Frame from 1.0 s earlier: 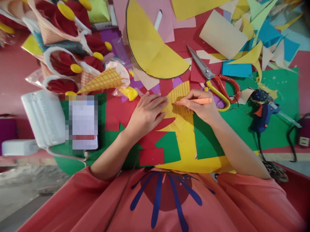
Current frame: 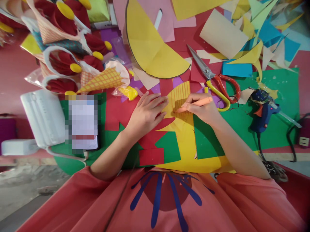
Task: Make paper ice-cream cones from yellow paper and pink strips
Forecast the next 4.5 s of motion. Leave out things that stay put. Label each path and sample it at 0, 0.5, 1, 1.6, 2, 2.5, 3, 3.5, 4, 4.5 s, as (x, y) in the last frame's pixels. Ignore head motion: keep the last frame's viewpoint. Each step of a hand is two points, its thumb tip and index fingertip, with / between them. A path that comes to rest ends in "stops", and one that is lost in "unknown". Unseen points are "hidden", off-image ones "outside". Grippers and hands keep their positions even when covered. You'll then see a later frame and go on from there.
orange marker pen: (194, 106) (194, 107) (192, 96) (189, 97) (190, 99) (191, 101) (191, 104) (192, 105) (191, 108) (195, 106)
right hand: (181, 104)/(188, 110) (181, 108)/(187, 114) (181, 96)/(179, 94) (179, 98)/(175, 94) (179, 99)/(175, 98) (179, 101)/(177, 102) (179, 103)/(179, 105) (180, 106)/(179, 108) (177, 109)/(180, 113) (182, 106)/(183, 109)

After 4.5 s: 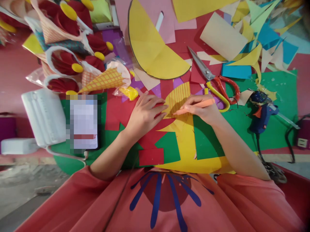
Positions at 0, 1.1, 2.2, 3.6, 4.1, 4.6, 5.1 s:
orange marker pen: (195, 107) (198, 99) (195, 102) (196, 105) (196, 108) (197, 110) (197, 104)
yellow paper wedge with orange lines: (179, 102) (186, 108) (186, 107) (187, 103) stops
right hand: (182, 106)/(183, 110) (184, 95)/(184, 96) (183, 98)/(186, 103) (183, 102)/(186, 109) (182, 106)/(187, 113) (182, 110)/(188, 117) (185, 98)/(184, 101)

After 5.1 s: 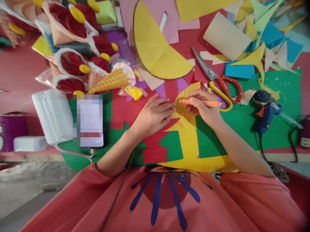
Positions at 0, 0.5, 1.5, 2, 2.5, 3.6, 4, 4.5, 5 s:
orange marker pen: (200, 103) (196, 104) (197, 108) (197, 109) (197, 111) (194, 109) (194, 110) (194, 112) (195, 114)
left hand: (172, 115)/(175, 112) (172, 114)/(174, 113) (171, 114)/(172, 114) stops
right hand: (188, 98)/(187, 101) (183, 103)/(182, 102) (183, 106)/(187, 111) (183, 109)/(191, 114) (182, 112)/(190, 118) (180, 107)/(177, 108) (179, 107)/(177, 108) (179, 110)/(179, 113) (181, 114)/(183, 119)

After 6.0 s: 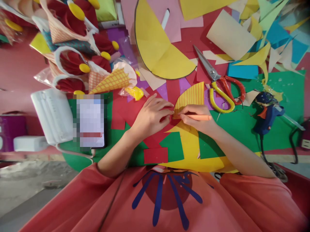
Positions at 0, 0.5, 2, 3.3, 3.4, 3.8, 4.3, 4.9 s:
orange marker pen: (194, 117) (194, 118) (223, 103) (206, 107) (205, 107) (204, 106) stops
yellow paper wedge with orange lines: (192, 102) (192, 102) (189, 109) (170, 114) stops
left hand: (169, 113)/(173, 115) (169, 114)/(173, 115) (179, 127)/(184, 117) (174, 121)/(179, 108) stops
right hand: (179, 116)/(180, 119) (178, 119)/(181, 122) (211, 90)/(202, 86) (194, 102)/(192, 101) (193, 103)/(192, 103) (190, 103)/(190, 105) (189, 104)/(189, 106) (188, 104)/(189, 108)

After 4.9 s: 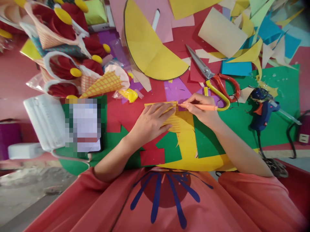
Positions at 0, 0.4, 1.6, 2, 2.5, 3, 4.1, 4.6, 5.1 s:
orange marker pen: (198, 106) (201, 105) (199, 104) (199, 104) (202, 102) (198, 104) (201, 109) (198, 110) (199, 112)
yellow paper wedge with orange lines: (166, 115) (166, 113) hidden (167, 110) (165, 106) (163, 106) stops
right hand: (183, 104)/(185, 107) (188, 100)/(184, 102) (182, 102)/(182, 106) (182, 103)/(182, 108) (187, 100)/(184, 100) (184, 103)/(182, 104) (187, 107)/(185, 109) (184, 109)/(184, 112) (183, 112)/(185, 117)

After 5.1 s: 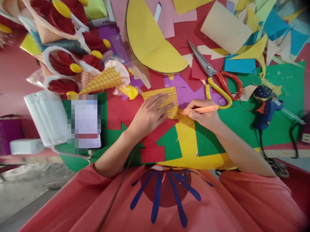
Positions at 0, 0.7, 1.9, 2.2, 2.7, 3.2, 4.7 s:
orange marker pen: (200, 110) (202, 109) (201, 102) (200, 101) (200, 102) (202, 100) (198, 104)
yellow paper wedge with orange lines: (163, 102) (163, 102) (170, 112) (170, 112) (170, 112) (169, 107) (168, 105)
left hand: (168, 113)/(175, 104) (168, 113)/(174, 104) (172, 120)/(176, 113) (172, 121)/(176, 113) (172, 120)/(176, 112) (169, 116)/(176, 107) (169, 115)/(175, 103)
right hand: (184, 109)/(186, 115) (186, 110)/(188, 116) (186, 100)/(184, 102) (186, 99)/(184, 101) (186, 100)/(184, 102) (188, 98)/(185, 98) (185, 103)/(181, 105)

